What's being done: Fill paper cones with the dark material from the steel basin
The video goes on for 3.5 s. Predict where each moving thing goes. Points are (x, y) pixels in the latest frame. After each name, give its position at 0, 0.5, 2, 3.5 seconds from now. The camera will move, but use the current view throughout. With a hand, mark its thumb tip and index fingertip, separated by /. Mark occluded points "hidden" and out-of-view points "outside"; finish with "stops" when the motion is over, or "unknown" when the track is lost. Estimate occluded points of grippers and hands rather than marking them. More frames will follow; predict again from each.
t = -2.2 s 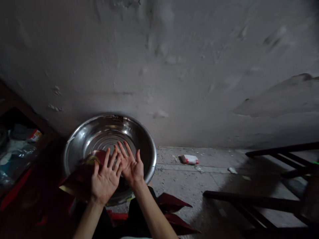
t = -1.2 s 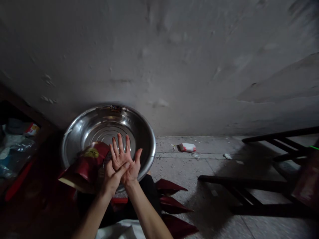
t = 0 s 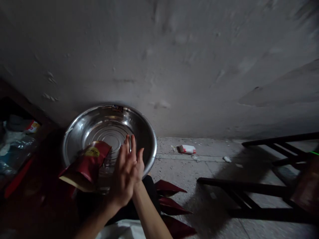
left hand: (130, 164)/(128, 150) (131, 182)/(132, 160) (97, 162)/(116, 153) (114, 172)/(119, 169)

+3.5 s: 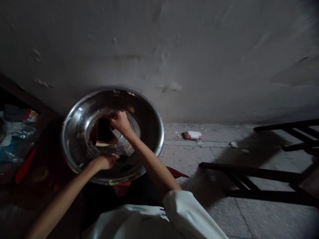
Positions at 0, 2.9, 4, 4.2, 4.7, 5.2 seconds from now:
dark red paper pouch with gold label: hidden (113, 148) (110, 145) (116, 149) (114, 140) (88, 129)

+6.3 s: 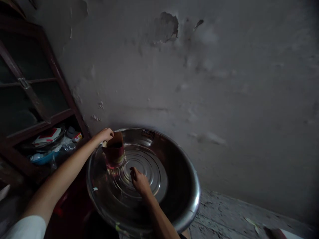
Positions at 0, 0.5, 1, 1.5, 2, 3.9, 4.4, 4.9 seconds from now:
dark red paper pouch with gold label: (114, 150) (114, 149) (114, 149) (115, 150) (117, 147) hidden (132, 152) (132, 152)
left hand: (114, 138)/(114, 139) (112, 140)/(113, 138) (114, 138)/(111, 139) (116, 136)/(111, 139) (126, 148)/(122, 147) unknown

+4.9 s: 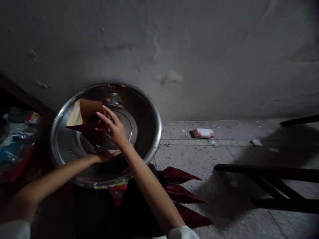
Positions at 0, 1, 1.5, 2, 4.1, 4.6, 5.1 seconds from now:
right hand: (97, 129)/(96, 113) (97, 131)/(95, 116) (97, 131)/(96, 115) (98, 129)/(96, 114) (100, 123)/(98, 107) (99, 125)/(99, 108) (99, 126)/(98, 110)

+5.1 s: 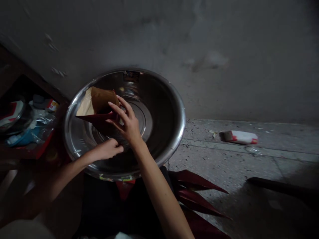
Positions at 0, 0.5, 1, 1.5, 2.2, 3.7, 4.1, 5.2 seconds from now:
dark red paper pouch with gold label: (99, 112) (101, 114) (102, 112) (111, 121) (89, 160) (89, 157) (87, 159) (89, 154)
right hand: (109, 120)/(108, 102) (108, 122)/(108, 104) (111, 118)/(117, 97) (133, 130)/(145, 113) (91, 194)/(88, 163) (82, 170)/(83, 170) (100, 167)/(105, 147) (101, 172)/(99, 159)

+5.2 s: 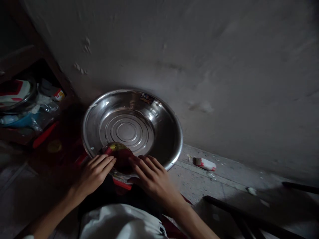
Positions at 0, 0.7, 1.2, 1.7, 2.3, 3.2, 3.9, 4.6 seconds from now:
dark red paper pouch with gold label: (119, 157) (118, 156) (119, 155) (119, 145) (113, 126) (103, 144) (103, 144) (111, 146)
left hand: (107, 167)/(115, 163) (109, 168)/(115, 168) (114, 166)/(119, 166) (109, 139)/(110, 142) (96, 127)/(101, 129) (130, 145)/(150, 148) unknown
right hand: (131, 174)/(130, 163) (122, 171)/(120, 173) (134, 167)/(130, 173) (134, 145)/(131, 147) (130, 128)/(127, 130) (156, 143)/(150, 135) (144, 150)/(134, 147) (147, 150)/(144, 151)

